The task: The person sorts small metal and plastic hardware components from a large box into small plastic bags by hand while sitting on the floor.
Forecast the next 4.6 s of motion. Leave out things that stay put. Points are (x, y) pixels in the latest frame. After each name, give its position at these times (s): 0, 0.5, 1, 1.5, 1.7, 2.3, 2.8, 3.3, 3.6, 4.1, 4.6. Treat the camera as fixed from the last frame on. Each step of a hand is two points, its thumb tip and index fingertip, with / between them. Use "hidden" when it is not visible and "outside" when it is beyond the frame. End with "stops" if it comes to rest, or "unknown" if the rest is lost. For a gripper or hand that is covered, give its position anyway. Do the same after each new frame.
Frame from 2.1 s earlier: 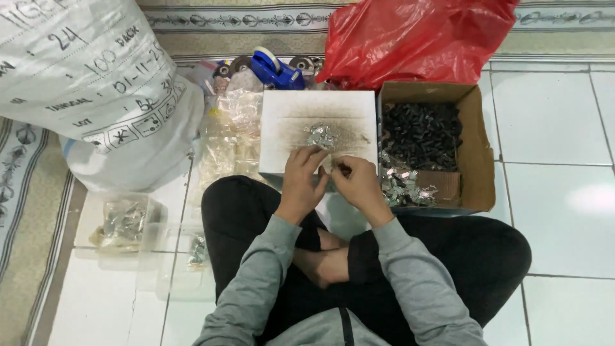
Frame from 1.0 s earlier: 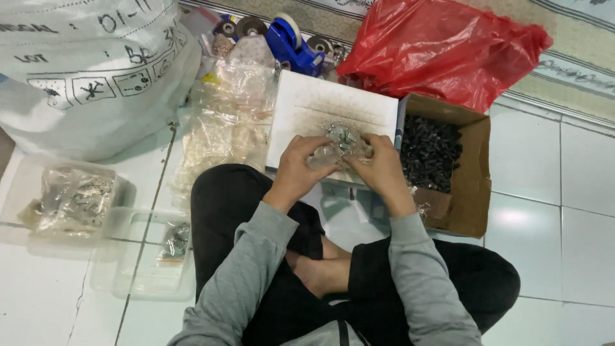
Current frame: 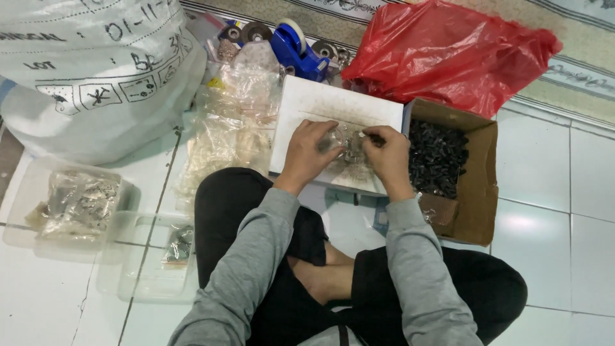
left hand: (341, 149)/(337, 123) (341, 149)/(337, 125) (338, 141)/(329, 117) (342, 144)/(334, 118) (341, 143)/(332, 117) (338, 147)/(332, 118) (343, 140)/(331, 113) (340, 140)/(328, 115) (338, 143)/(330, 116) (335, 142)/(330, 119) (342, 146)/(336, 122)
right hand: (367, 140)/(364, 132) (346, 139)/(342, 128) (338, 159)/(342, 133) (347, 144)/(344, 136) (357, 138)/(354, 132) (342, 134)/(340, 125) (348, 162)/(361, 141) (340, 150)/(342, 140) (351, 135)/(356, 128) (330, 131)/(334, 128) (340, 128)/(340, 125)

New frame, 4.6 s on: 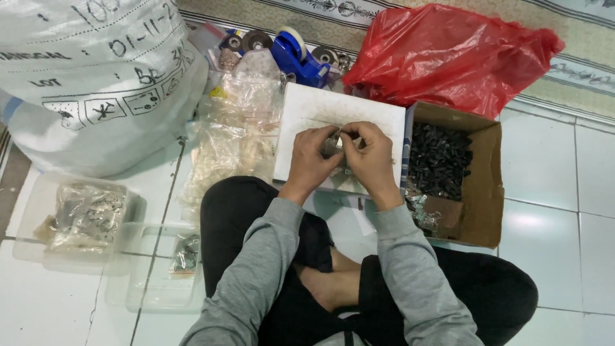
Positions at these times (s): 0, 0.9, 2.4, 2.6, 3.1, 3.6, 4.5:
small clear zip bag: (331, 146) (319, 129) (330, 142) (331, 144) (313, 131) (325, 137) (329, 138)
left hand: (345, 152)/(339, 128) (333, 129)/(316, 109) (337, 150)/(332, 123) (338, 152)/(335, 124) (327, 136)/(312, 110) (337, 144)/(327, 117) (339, 146)/(331, 119)
right hand: (343, 134)/(343, 132) (314, 165)/(325, 137) (353, 134)/(351, 132) (345, 137)/(342, 131) (336, 147)/(332, 135) (346, 147)/(353, 121) (360, 123)/(367, 114)

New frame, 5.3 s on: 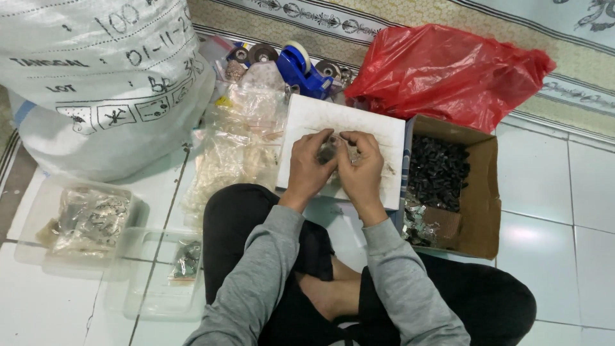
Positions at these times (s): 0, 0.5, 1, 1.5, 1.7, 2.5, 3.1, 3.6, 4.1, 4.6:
bunch of small metal clips: (351, 168) (352, 167) (349, 164) (352, 169) (352, 169) (352, 169) (353, 168) (345, 164) (336, 159) (327, 155)
right hand: (340, 141)/(340, 135) (350, 182)/(359, 155) (350, 168)/(353, 161) (360, 140)/(366, 138) (345, 128)/(352, 127) (364, 140)/(361, 140) (347, 173)/(353, 162) (356, 158)/(361, 154) (339, 145)/(339, 131) (348, 163)/(348, 150)

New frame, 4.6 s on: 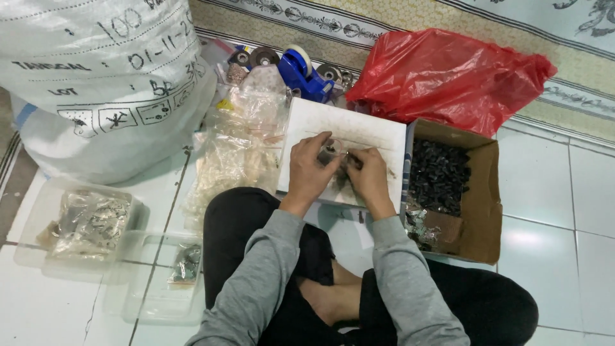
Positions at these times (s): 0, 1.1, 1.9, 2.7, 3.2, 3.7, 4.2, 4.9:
small clear zip bag: (329, 154) (329, 152) (327, 152) (337, 157) (356, 174) (357, 181) (345, 173) (351, 178)
bunch of small metal clips: (329, 155) (328, 155) (326, 154) (337, 159) (356, 177) (358, 183) (346, 174) (351, 179)
left hand: (342, 156)/(331, 134) (343, 156)/(333, 132) (342, 156)/(330, 133) (337, 167)/(335, 126) (353, 167)/(355, 163) (356, 167)/(358, 167) (339, 185)/(341, 161) (344, 182)/(341, 172)
right hand: (349, 164)/(349, 151) (355, 135)/(363, 121) (342, 157)/(345, 150) (349, 155)/(343, 143) (366, 168)/(365, 164) (366, 167)/(365, 168) (344, 187)/(350, 161) (347, 183)/(357, 170)

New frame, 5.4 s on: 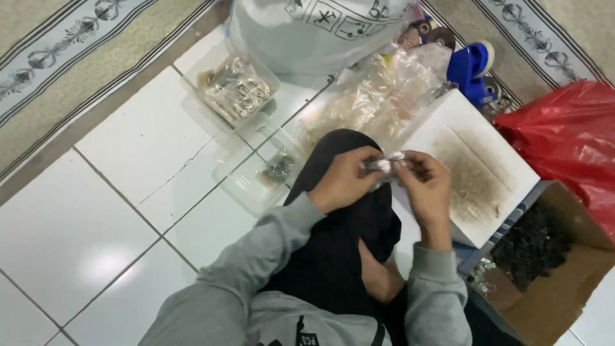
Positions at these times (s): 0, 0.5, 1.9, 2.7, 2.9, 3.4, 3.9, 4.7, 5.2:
small clear zip bag: (386, 166) (280, 165) (262, 148) stops
bunch of small metal clips: (386, 166) (280, 165) (262, 148) stops
handful of silver metal clips: hidden hidden hidden (504, 259) (517, 272) (514, 270) (506, 260) (464, 172) (474, 176)
left hand: (382, 174)/(385, 157) (265, 168)/(263, 145) (512, 268)/(511, 269) (542, 272)/(539, 268) (569, 289)/(534, 280) (548, 273)/(538, 280) (531, 268)/(526, 265) (473, 179)/(479, 172) (479, 175)/(490, 166)
right hand: (394, 164)/(403, 154) (291, 152)/(292, 136) (465, 262)/(466, 259) (497, 280)/(493, 266) (527, 291)/(525, 284) (540, 285)/(538, 277) (527, 269)/(530, 262) (471, 179)/(475, 173) (490, 186)/(492, 171)

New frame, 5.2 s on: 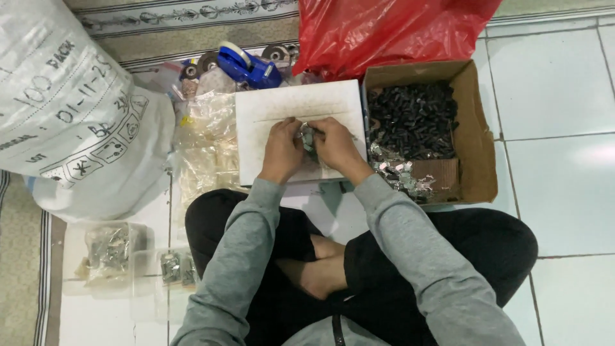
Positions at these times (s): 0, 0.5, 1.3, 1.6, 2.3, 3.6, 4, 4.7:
handful of silver metal clips: hidden hidden (390, 169) (384, 165) (386, 157) (311, 127) (310, 128) (300, 139)
left hand: (298, 139)/(300, 124) (393, 181)/(395, 179) (406, 185)/(404, 187) (405, 174)/(407, 173) (407, 156)/(408, 155) (301, 147)/(284, 116) (306, 144)/(289, 119) (390, 186)/(387, 191)
right hand: (316, 135)/(308, 123) (427, 198)/(420, 189) (416, 185)/(415, 179) (411, 185)/(399, 174) (410, 166)/(403, 156) (300, 132)/(292, 121) (309, 130)/(297, 116) (419, 184)/(423, 183)

